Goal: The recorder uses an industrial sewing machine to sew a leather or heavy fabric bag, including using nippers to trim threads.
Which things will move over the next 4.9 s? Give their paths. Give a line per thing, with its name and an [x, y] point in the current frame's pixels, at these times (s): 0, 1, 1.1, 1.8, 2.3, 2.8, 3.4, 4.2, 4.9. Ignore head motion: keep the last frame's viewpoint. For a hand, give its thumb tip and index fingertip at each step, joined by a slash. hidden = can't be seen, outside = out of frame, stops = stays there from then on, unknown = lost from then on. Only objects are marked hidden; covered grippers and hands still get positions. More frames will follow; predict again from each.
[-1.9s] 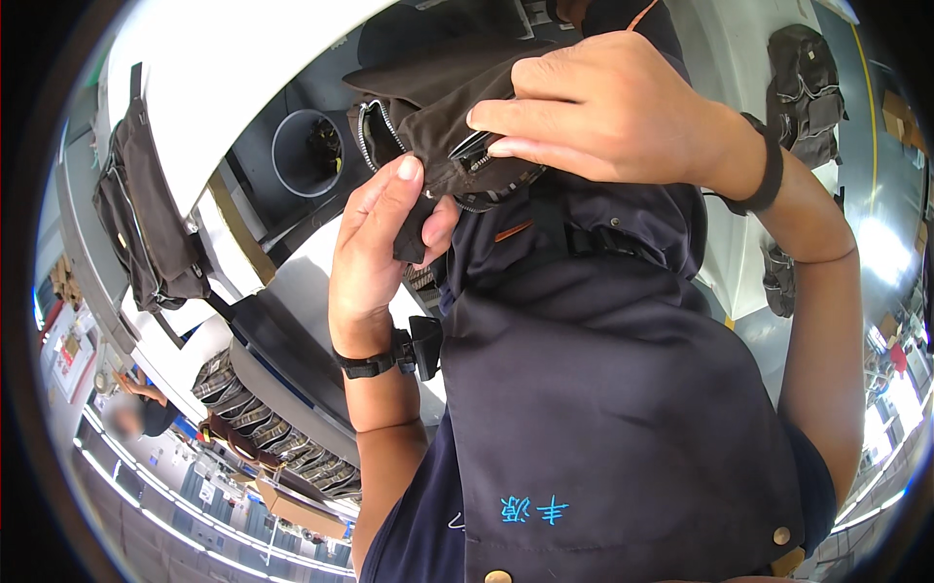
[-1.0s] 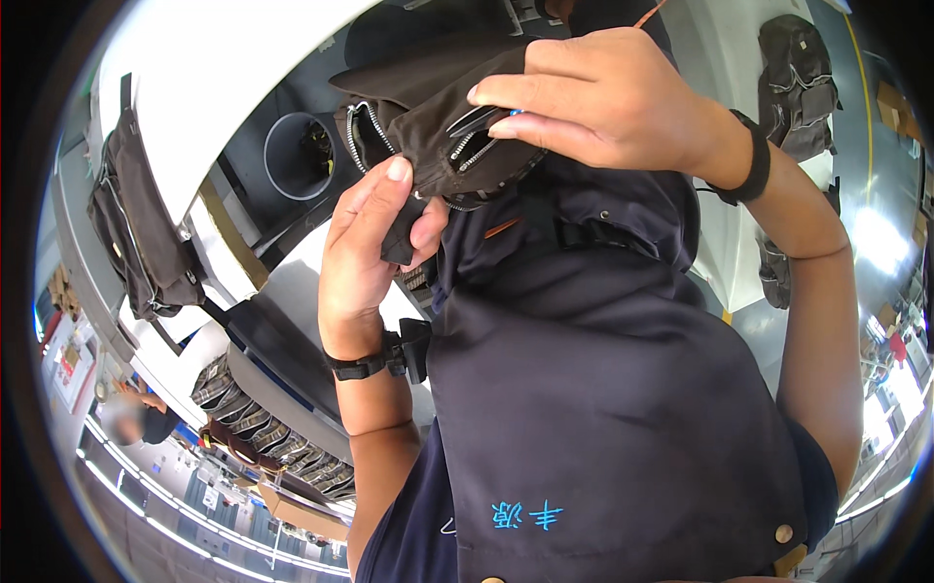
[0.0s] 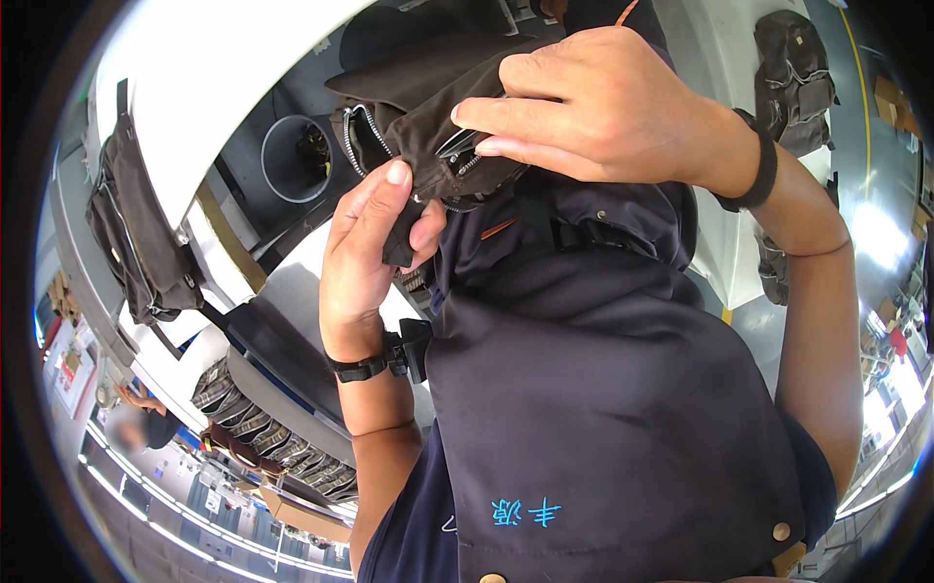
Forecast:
blue thread nippers: [479, 134] [484, 144] [484, 143] [486, 141] [488, 139] [487, 140] [485, 139] [504, 142] [500, 146]
left hand: [394, 159]/[426, 197] [398, 166]/[439, 186] [400, 166]/[441, 186] [402, 165]/[441, 190] [400, 156]/[440, 194] [403, 159]/[444, 189] [401, 152]/[438, 188] [408, 169]/[454, 183] [423, 169]/[457, 200]
right hand: [502, 148]/[473, 120] [512, 156]/[482, 127] [511, 157]/[479, 126] [508, 154]/[475, 125] [505, 156]/[478, 125] [508, 147]/[477, 123] [500, 146]/[468, 118] [519, 156]/[492, 125] [520, 161]/[484, 131]

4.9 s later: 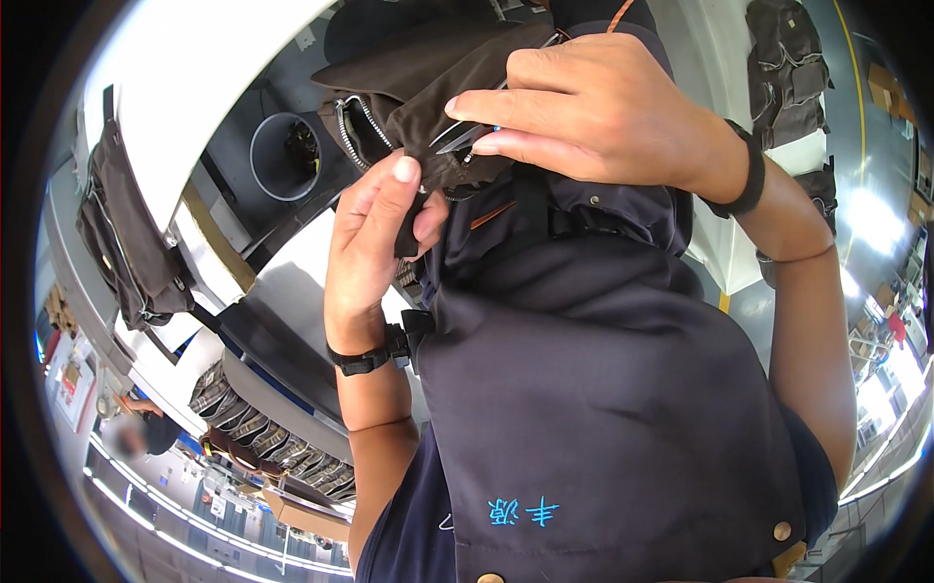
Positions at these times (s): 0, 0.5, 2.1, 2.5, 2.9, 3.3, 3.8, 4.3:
blue thread nippers: [485, 128] [522, 88] [520, 99] [518, 100] [522, 108] [504, 122] [488, 135] [500, 126]
left hand: [405, 156]/[442, 187] [431, 170]/[444, 171] [428, 160]/[441, 180] [388, 141]/[435, 168] [390, 131]/[423, 184] [397, 133]/[427, 192] [401, 135]/[429, 192] [405, 138]/[447, 177]
right hand: [506, 144]/[467, 113] [511, 112]/[484, 60] [482, 126]/[449, 79] [500, 124]/[483, 72] [501, 126]/[482, 75] [500, 137]/[463, 100] [498, 147]/[459, 118] [502, 139]/[458, 105]

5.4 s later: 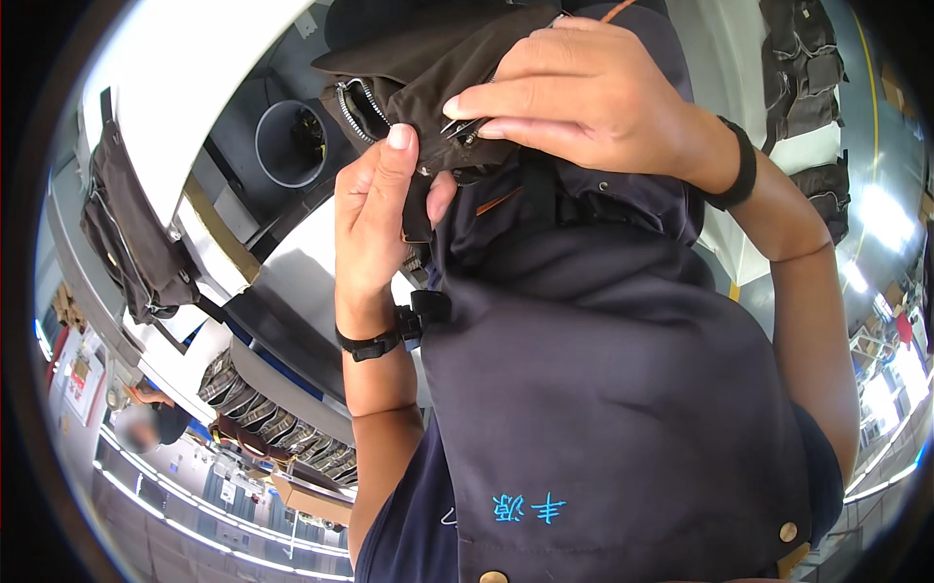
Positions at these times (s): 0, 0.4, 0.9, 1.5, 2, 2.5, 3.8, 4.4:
dark brown zippered bag: [423, 70] [424, 69] [423, 68] [425, 73] [418, 71] [423, 72] [444, 76] [460, 65]
blue thread nippers: [482, 124] [514, 100] [509, 103] [523, 105] [539, 100] [534, 103] hidden outside
left hand: [394, 126]/[448, 170] [394, 123]/[452, 165] [399, 122]/[455, 169] [426, 120]/[460, 174] [424, 97]/[445, 159] [421, 109]/[447, 164] [460, 114]/[467, 168] [468, 156]/[446, 195]
right hand: [498, 127]/[465, 107] [496, 139]/[461, 114] [493, 144]/[458, 116] [505, 143]/[471, 115] [513, 123]/[481, 95] [513, 120]/[475, 85] [577, 68]/[568, 56] outside

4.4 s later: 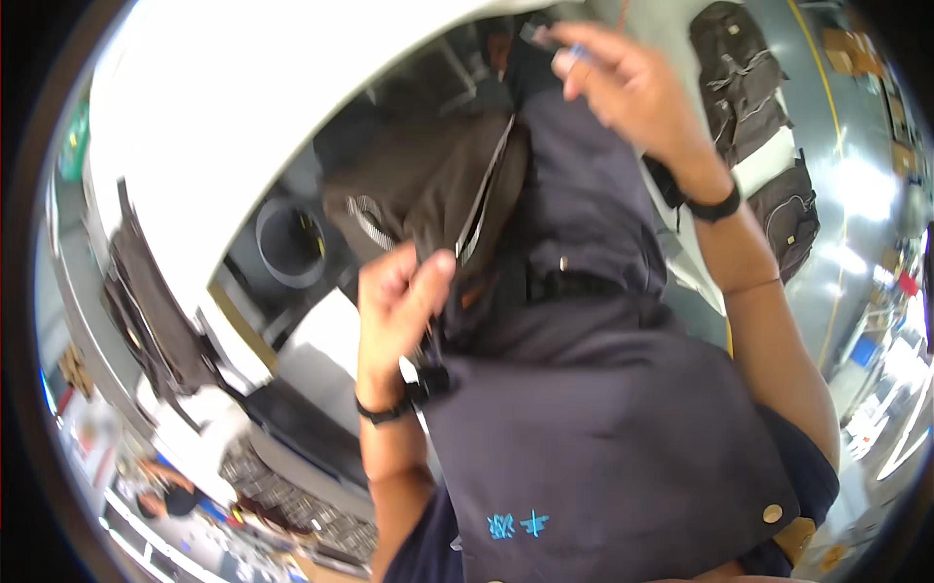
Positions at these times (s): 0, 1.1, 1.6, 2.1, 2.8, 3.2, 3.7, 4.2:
dark brown zippered bag: [430, 182] [473, 153] [435, 200] [152, 189] [155, 152] [154, 139] [190, 91] outside
blue thread nippers: [566, 48] outside stops
left hand: [447, 259]/[434, 293] [397, 173]/[406, 228] [283, 158]/[322, 193] [116, 225]/[169, 212] [239, 150]/[249, 175] [253, 43]/[234, 70] outside/[191, 43] unknown
right hand: [560, 60]/[545, 41] [330, 246]/[334, 220] [318, 414]/[296, 382] [342, 426]/[302, 372] [282, 98]/[258, 79] [285, 125]/[258, 87] [243, 130]/[245, 84] outside

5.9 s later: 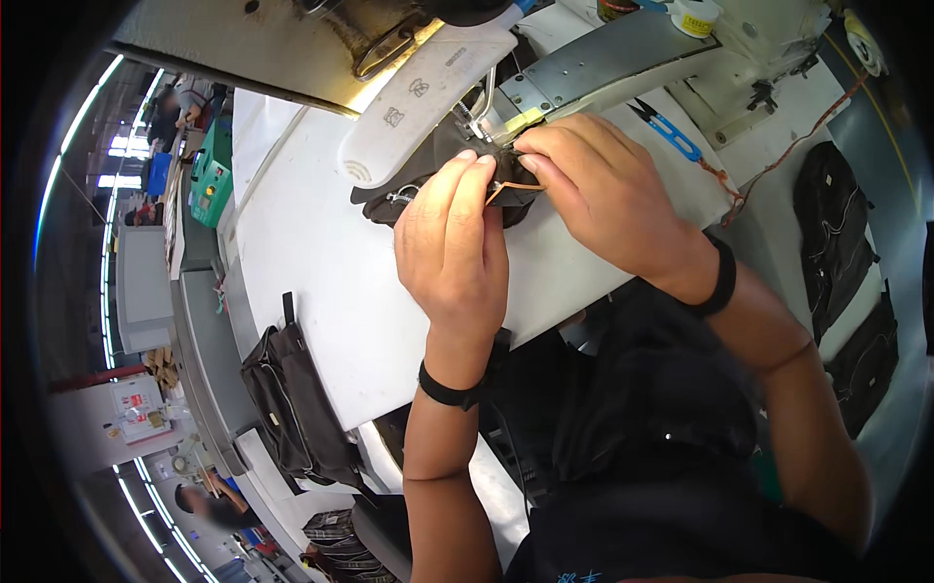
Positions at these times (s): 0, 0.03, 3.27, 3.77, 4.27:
left hand: [483, 195]/[484, 161] [483, 195]/[484, 160] [506, 187]/[481, 142] [504, 187]/[480, 143] [494, 192]/[485, 154]

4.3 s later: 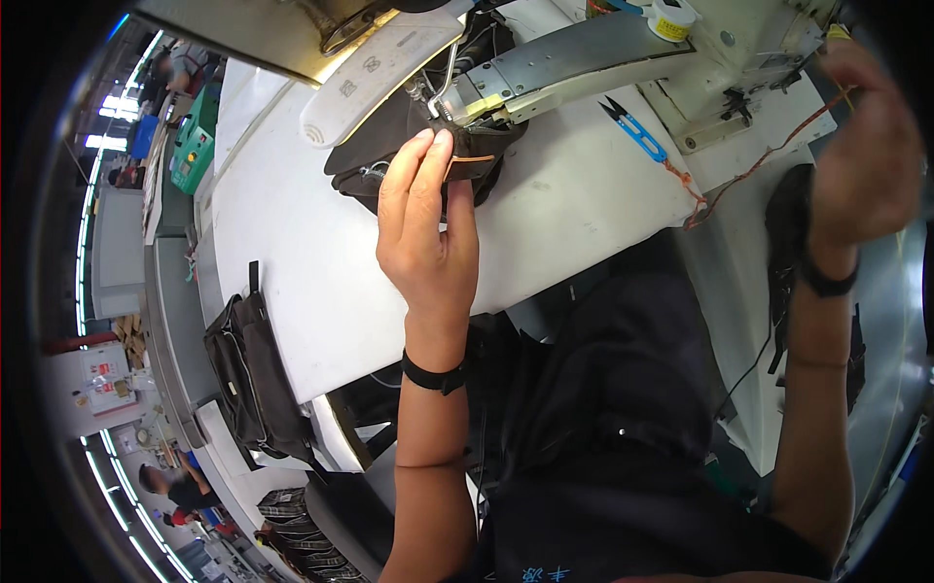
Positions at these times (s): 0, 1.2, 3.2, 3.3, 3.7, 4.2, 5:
dark brown zippered bag: [409, 134] [393, 151] [443, 157] [442, 158] [437, 154] [450, 153] [446, 138]
left hand: [454, 173]/[447, 135] [450, 166]/[448, 131] [449, 170]/[447, 143] [450, 168]/[449, 146] [451, 167]/[450, 142] [447, 163]/[444, 143] [424, 144]/[404, 139]

